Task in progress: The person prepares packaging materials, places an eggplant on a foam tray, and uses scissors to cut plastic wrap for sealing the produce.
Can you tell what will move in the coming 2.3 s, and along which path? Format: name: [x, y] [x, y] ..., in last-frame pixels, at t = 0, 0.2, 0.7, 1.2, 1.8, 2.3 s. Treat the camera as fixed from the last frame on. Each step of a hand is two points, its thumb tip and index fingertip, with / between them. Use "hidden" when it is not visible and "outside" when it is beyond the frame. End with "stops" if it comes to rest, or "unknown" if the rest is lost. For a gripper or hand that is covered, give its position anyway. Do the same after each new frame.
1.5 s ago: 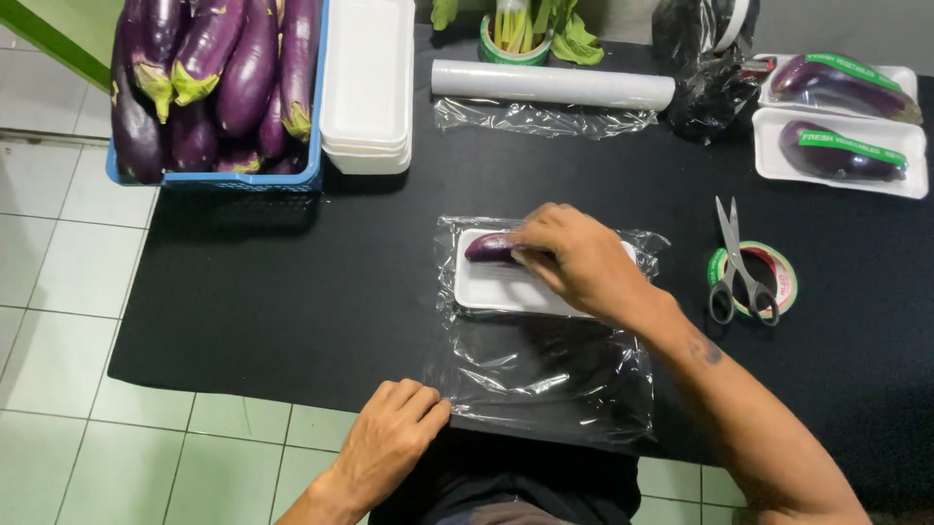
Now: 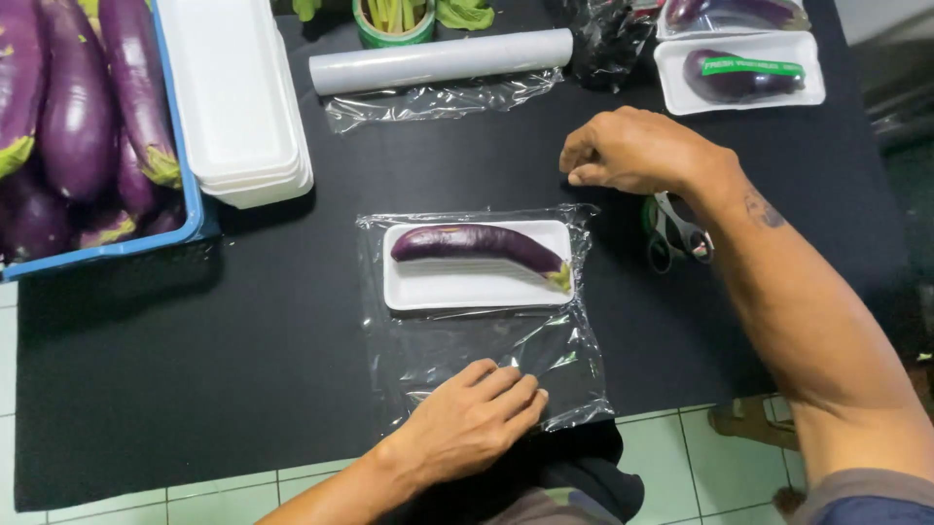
left hand: [525, 407]/[539, 394] [572, 415]/[596, 379] [576, 431]/[617, 388] [569, 179]/[561, 170] [555, 171]/[566, 185] [364, 188]/[361, 179]
right hand: [577, 181]/[570, 176] [579, 222]/[588, 214] [598, 150]/[595, 157] [636, 361]/[627, 386] [616, 396]/[618, 421] [615, 280]/[612, 272]

